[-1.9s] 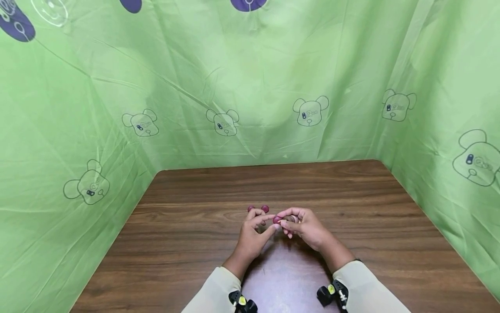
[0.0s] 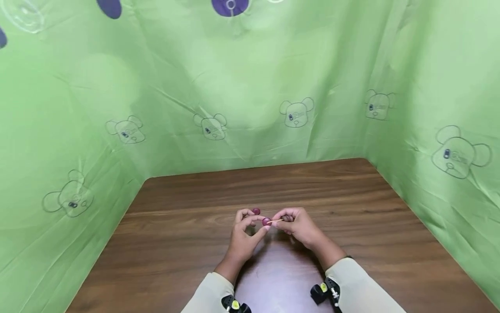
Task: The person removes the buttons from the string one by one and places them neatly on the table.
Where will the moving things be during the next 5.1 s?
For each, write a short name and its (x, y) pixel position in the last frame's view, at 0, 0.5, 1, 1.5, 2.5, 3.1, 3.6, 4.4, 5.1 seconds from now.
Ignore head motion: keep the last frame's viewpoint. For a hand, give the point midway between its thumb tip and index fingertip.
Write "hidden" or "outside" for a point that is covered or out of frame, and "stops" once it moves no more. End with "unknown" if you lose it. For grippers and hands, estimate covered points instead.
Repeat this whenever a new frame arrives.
maroon button: (266, 222) (265, 220) (262, 219) (262, 216) (263, 213) (266, 212) (268, 210) stops
left hand: (266, 225) (265, 224) (263, 222) (262, 220) (262, 216) (266, 214) stops
right hand: (271, 225) (273, 224) (274, 222) (277, 220) stops

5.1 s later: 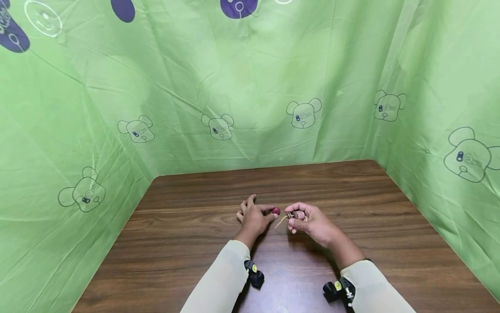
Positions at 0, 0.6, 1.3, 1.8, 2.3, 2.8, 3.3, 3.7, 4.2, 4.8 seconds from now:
grey translucent button: hidden hidden hidden hidden (284, 219) (282, 218) (281, 220) (278, 223) stops
left hand: (275, 212) (272, 214) (264, 216) (271, 222) (269, 222) (271, 224) (273, 228) stops
right hand: (286, 219) (286, 221) (287, 220) (287, 220) (284, 222) (283, 222) (281, 224) (279, 228) stops

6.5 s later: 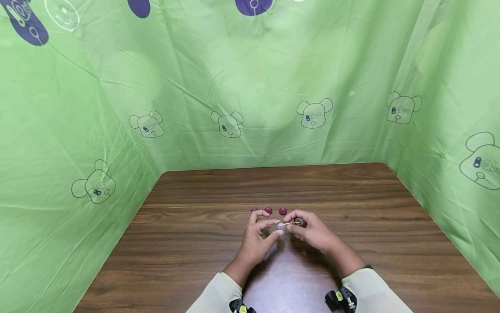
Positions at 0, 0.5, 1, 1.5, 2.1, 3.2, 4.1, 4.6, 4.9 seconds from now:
grey translucent button: (280, 226) (277, 224) (271, 222) (266, 220) (260, 218) (256, 219) stops
left hand: (281, 229) (277, 228) (271, 225) (266, 224) (259, 220) (255, 222) stops

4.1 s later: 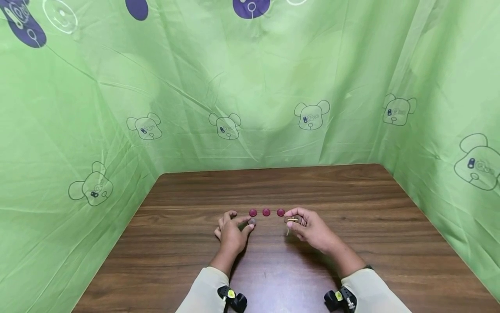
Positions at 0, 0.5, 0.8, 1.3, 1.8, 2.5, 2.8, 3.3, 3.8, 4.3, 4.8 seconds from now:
grey translucent button: hidden hidden (288, 221) (287, 221) (286, 222) (285, 224) (284, 224) (283, 225) (280, 227) stops
left hand: (250, 224) (251, 224) (251, 223) (251, 225) (250, 223) (264, 221) (271, 224) (279, 229) stops

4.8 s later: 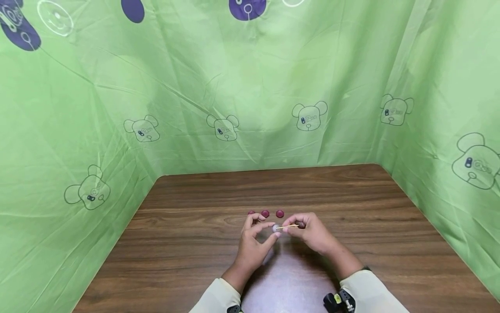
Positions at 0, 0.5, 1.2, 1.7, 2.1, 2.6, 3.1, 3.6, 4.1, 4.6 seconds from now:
grey translucent button: (277, 229) (274, 227) (270, 224) stops
left hand: (278, 232) (274, 231) (270, 229) (268, 227) stops
right hand: (283, 232) (284, 231) (288, 226) (289, 225) (289, 225) (289, 225) (288, 225) (287, 224) (289, 222) (288, 217)

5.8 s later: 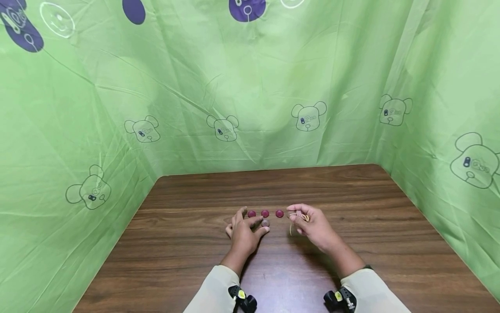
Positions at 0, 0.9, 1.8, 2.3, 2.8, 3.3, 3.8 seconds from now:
grey translucent button: (290, 215) (287, 217) (285, 217) (284, 220) (281, 224) stops
left hand: (265, 224) (265, 219) (274, 222) (278, 225) stops
right hand: (288, 216) (286, 218) (286, 219) (284, 223) stops

